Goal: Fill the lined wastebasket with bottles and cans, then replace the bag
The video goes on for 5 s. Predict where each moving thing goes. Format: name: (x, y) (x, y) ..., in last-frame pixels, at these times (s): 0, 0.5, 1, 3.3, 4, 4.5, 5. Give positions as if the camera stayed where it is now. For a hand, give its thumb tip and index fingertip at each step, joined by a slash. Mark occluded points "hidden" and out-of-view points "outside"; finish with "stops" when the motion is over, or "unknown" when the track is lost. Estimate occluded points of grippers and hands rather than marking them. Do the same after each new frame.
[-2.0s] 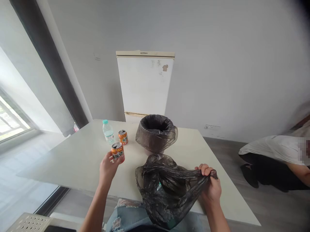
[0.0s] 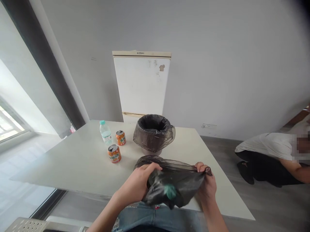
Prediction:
black plastic trash bag: (170, 182) (165, 177) (160, 175) (160, 181) (189, 189) (175, 188) (173, 183)
left hand: (150, 184)/(162, 172) (139, 175)/(149, 161) (137, 172)/(147, 156) (95, 151)/(90, 149) (121, 201)/(122, 188) (132, 181)/(137, 179) (131, 175)/(140, 170)
right hand: (204, 169)/(202, 174) (213, 173)/(207, 180) (204, 177)/(194, 178) (194, 169)/(193, 179) unknown

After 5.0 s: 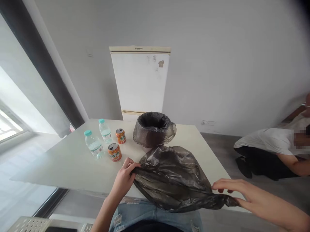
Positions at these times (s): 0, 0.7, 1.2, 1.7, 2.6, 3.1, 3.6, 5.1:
black plastic trash bag: (173, 179) (172, 186) (178, 180) (184, 178) (185, 179) (184, 177) (178, 173) (178, 183)
left hand: (131, 173)/(140, 168) (128, 176)/(135, 176) (128, 163)/(136, 158) (169, 180)/(166, 162) (178, 181)/(168, 162) (177, 181)/(168, 163) (172, 177)/(166, 160) (146, 174)/(147, 179)
right hand: (229, 195)/(219, 186) (170, 150)/(167, 151) (193, 150)/(191, 150) (203, 154)/(198, 153) (174, 160)/(171, 150) (186, 147)/(184, 141) (188, 153)/(187, 145) (218, 188)/(213, 184)

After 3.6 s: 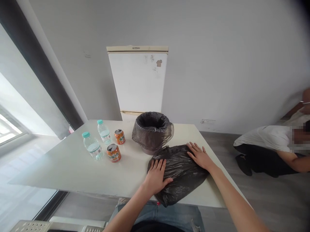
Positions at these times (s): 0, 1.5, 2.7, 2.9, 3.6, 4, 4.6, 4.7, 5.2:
black plastic trash bag: (178, 173) (179, 183) (176, 174) (176, 173) (179, 172) (175, 173) (178, 172) (179, 174) (175, 173)
left hand: (172, 177)/(166, 160) (146, 175)/(147, 179) (173, 188)/(168, 165) (168, 186)/(164, 162) (183, 185)/(178, 163) (161, 177)/(158, 159) (155, 171)/(152, 163) (155, 171)/(152, 163) (162, 185)/(159, 160)
right hand: (188, 152)/(187, 144) (219, 188)/(213, 183) (180, 185)/(177, 160) (181, 184)/(179, 162) (181, 182)/(179, 162) (181, 182)/(179, 161) (222, 158)/(214, 153) (231, 159)/(223, 154) (192, 183)/(190, 162)

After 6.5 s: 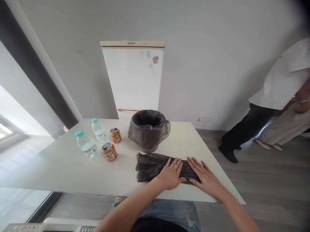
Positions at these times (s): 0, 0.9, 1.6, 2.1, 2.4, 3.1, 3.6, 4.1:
black plastic trash bag: (169, 166) (175, 170) (179, 167) (168, 166) (163, 164) (160, 168) (158, 176) (163, 173)
left hand: (186, 179)/(185, 162) (149, 171)/(150, 156) (149, 176)/(154, 163) (148, 176)/(151, 161) (140, 174)/(149, 160) (149, 181)/(155, 171) (146, 200)/(153, 187) (163, 214)/(163, 184)
right hand: (190, 179)/(188, 161) (208, 165)/(210, 162) (208, 156)/(210, 154) (151, 164)/(148, 159) (149, 175)/(145, 172) (155, 176)/(153, 163) (165, 197)/(163, 183) (168, 199)/(160, 178)

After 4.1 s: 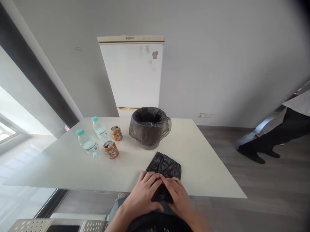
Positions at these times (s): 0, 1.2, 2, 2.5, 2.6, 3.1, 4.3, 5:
black plastic trash bag: (164, 170) (161, 168) (165, 166) (162, 164) (162, 164) (163, 161) (164, 160) (165, 158)
left hand: (164, 210)/(164, 181) (160, 177)/(163, 161) (161, 179)/(161, 159) (158, 173)/(162, 163) (158, 169)/(161, 161) (157, 154)/(157, 151) (163, 171)/(166, 156) (160, 165)/(161, 152)
right hand: (170, 195)/(161, 175) (160, 179)/(155, 162) (173, 166)/(171, 153) (165, 179)/(163, 164) (166, 177)/(164, 163) (172, 162)/(169, 159) (163, 166)/(161, 155) (164, 164)/(166, 153)

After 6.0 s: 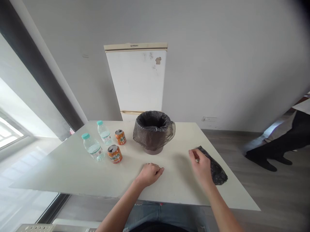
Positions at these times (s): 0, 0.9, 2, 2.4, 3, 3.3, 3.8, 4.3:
clear water bottle with teal cap: (93, 148) (93, 148) (93, 148) (93, 148) (81, 143) (123, 100) (155, 121) (157, 121)
left hand: (162, 169)/(157, 178) (162, 167)/(157, 176) (157, 169)/(154, 178) (89, 136)/(79, 131) (77, 136)/(64, 130) (112, 97)/(102, 82) (157, 118)/(157, 113) (157, 124)/(158, 119)
right hand: (190, 152)/(190, 155) (171, 141)/(170, 146) (169, 143)/(169, 148) stops

